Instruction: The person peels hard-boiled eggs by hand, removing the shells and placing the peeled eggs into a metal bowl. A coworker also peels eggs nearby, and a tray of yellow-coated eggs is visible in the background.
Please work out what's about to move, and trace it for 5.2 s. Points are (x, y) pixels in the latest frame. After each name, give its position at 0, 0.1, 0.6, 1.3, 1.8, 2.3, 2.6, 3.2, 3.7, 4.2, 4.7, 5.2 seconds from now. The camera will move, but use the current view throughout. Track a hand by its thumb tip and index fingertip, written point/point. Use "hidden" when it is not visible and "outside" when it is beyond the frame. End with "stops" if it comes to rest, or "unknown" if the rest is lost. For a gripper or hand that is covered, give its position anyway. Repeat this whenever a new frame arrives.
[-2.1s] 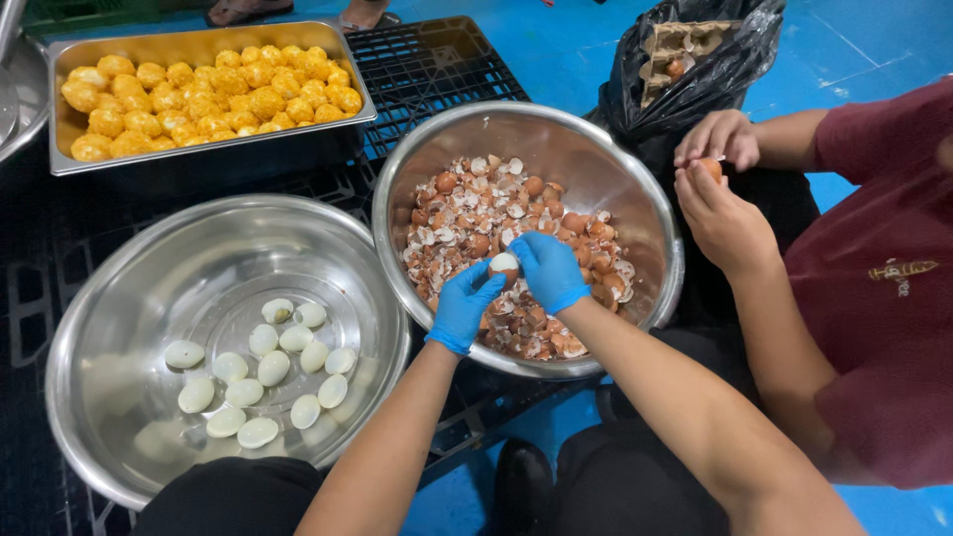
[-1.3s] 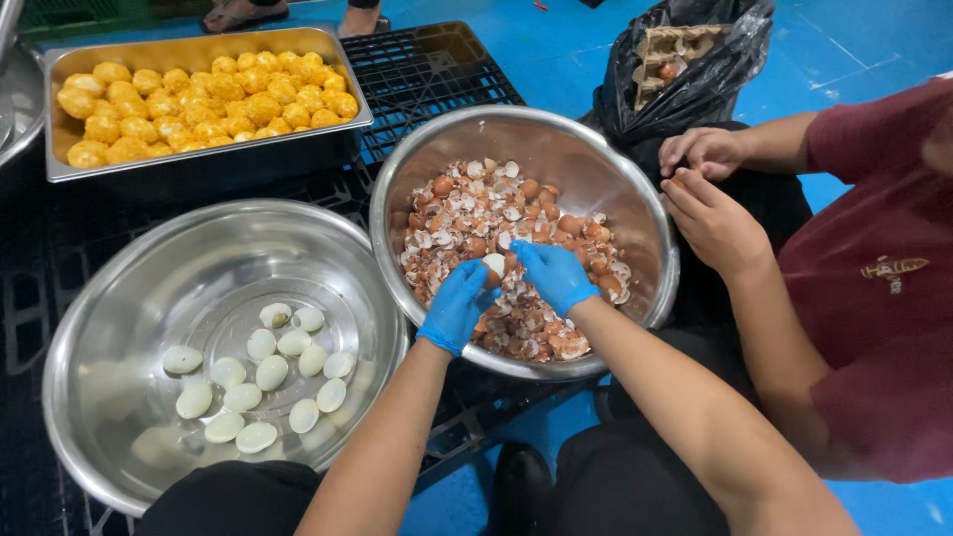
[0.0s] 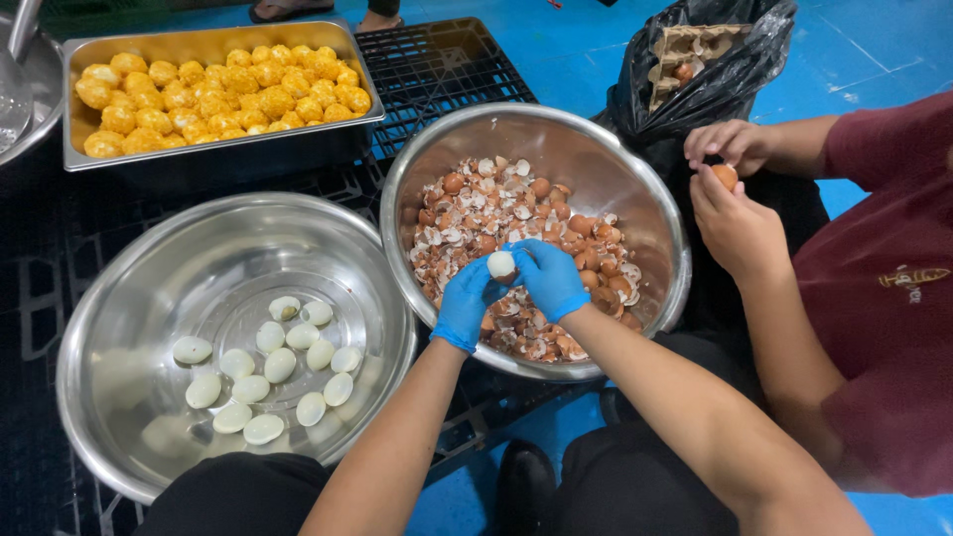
left hand: (486, 266)/(497, 255) (485, 265)/(496, 255) (496, 270)/(493, 253) (514, 284)/(502, 251) (517, 281)/(509, 255) (515, 284)/(512, 255) (508, 281)/(505, 249) (493, 275)/(490, 245) (515, 288)/(505, 253) (511, 273)/(507, 264) (513, 284)/(508, 258) (515, 286)/(499, 245)
right hand: (516, 253)/(510, 246) (517, 252)/(514, 249) (521, 246)/(514, 247) (502, 265)/(502, 250) (515, 258)/(512, 268) (519, 250)/(518, 255) (531, 241)/(516, 252) (526, 266)/(527, 242) (513, 254)/(502, 251) (514, 265)/(508, 260) (533, 241)/(522, 248) (510, 282)/(502, 259)

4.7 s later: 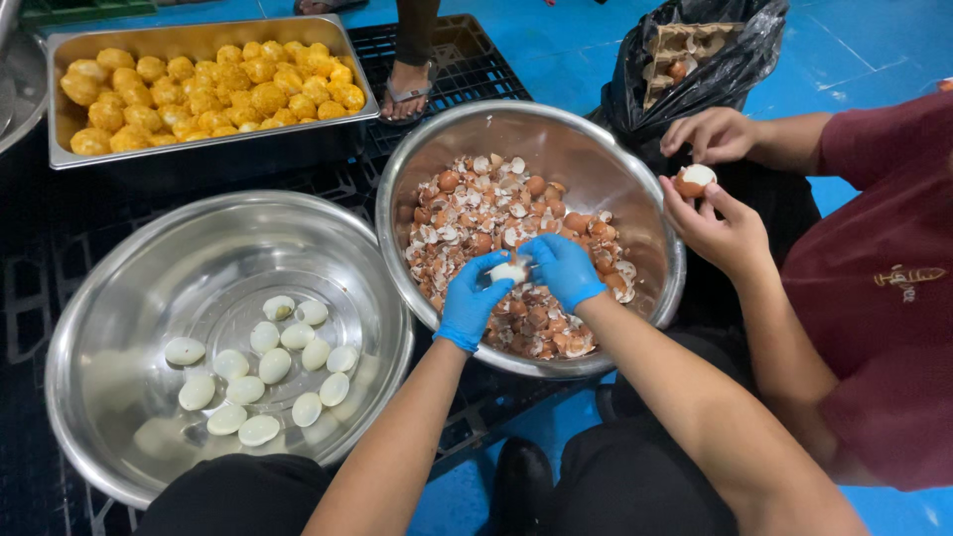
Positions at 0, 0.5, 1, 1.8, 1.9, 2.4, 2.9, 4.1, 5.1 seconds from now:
hard-boiled egg: (508, 272) (502, 277) (518, 281) (518, 271) (518, 268) (483, 265) (507, 331) (358, 307) (212, 303)
left hand: (509, 282)/(504, 256) (511, 284)/(495, 243) (515, 269)/(510, 260) (520, 270)/(514, 250) (514, 272)/(509, 247) (462, 253)/(496, 254) (462, 251)/(490, 254) (536, 278)/(533, 258) (436, 248)/(443, 238)
right hand: (529, 239)/(518, 245) (506, 280)/(498, 257) (519, 267)/(513, 258) (530, 244)/(529, 245) (534, 238)/(529, 240) (539, 252)/(541, 257) (489, 281)/(496, 273) (434, 252)/(422, 237) (460, 295)/(467, 282)

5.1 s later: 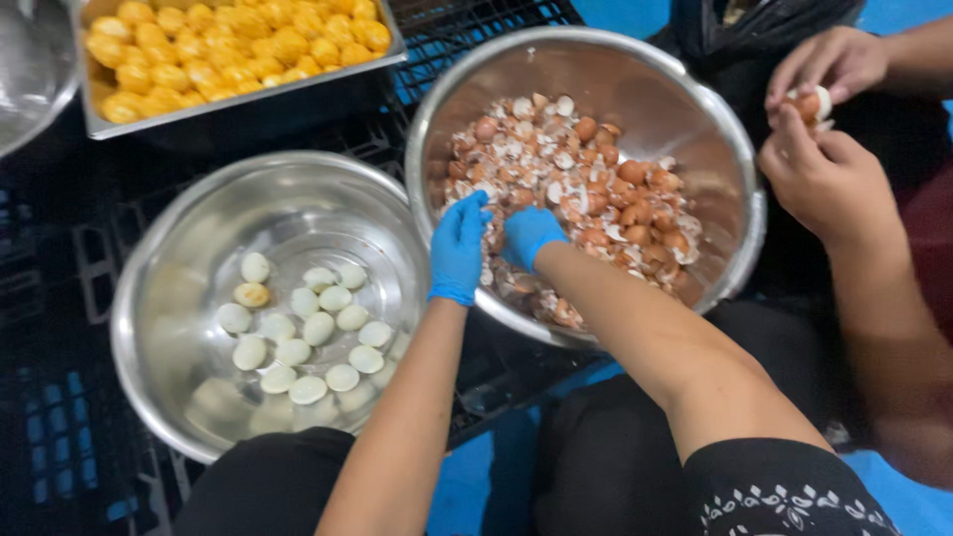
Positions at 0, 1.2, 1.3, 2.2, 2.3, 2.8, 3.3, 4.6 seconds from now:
hard-boiled egg: hidden (550, 223) (556, 224) (552, 226) (552, 225) (553, 248) (557, 254) (539, 281)
left hand: (474, 207)/(481, 195) (554, 238)/(547, 199) (561, 242)/(544, 197) (550, 241)/(548, 203) (551, 242)/(547, 205) (571, 260)/(545, 235) (570, 262)/(546, 235) (509, 230)/(514, 197)
right hand: (501, 254)/(508, 241) (557, 230)/(548, 199) (559, 233)/(545, 199) (581, 218)/(569, 186) (563, 219)/(557, 198) (542, 225)/(556, 229) (545, 235)/(552, 237) (511, 279)/(541, 255)

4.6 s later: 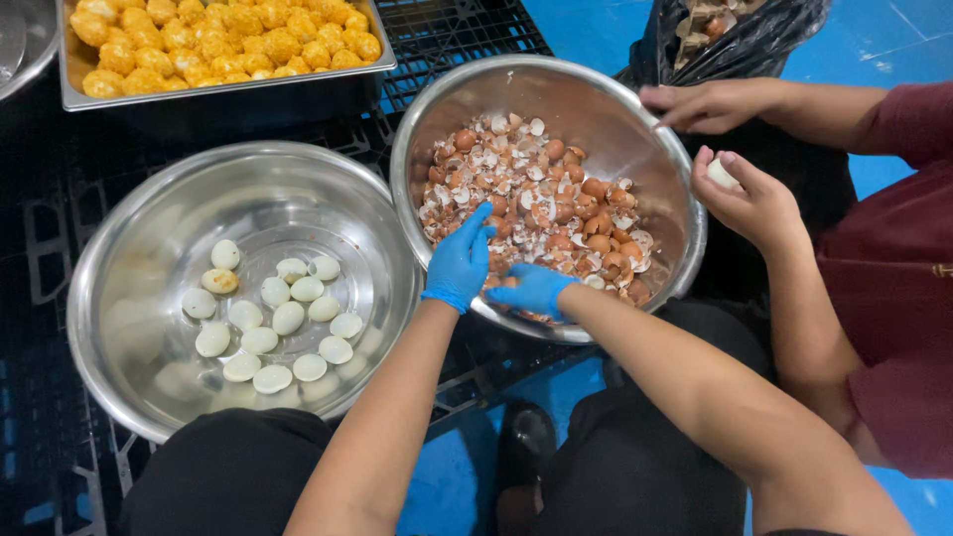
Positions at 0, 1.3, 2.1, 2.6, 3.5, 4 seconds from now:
hard-boiled egg: (508, 284) (518, 237) (510, 238) (509, 227) (512, 236) (511, 237)
left hand: (482, 232)/(488, 202) (527, 249)/(510, 225) (516, 246)/(505, 228) (505, 234)/(500, 213) (524, 247)/(517, 221) (522, 240)/(518, 223)
right hand: (482, 280)/(510, 261) (524, 248)/(515, 214) (515, 240)/(499, 205) (533, 228)/(518, 205) (525, 235)/(513, 218) (525, 232)/(517, 222)

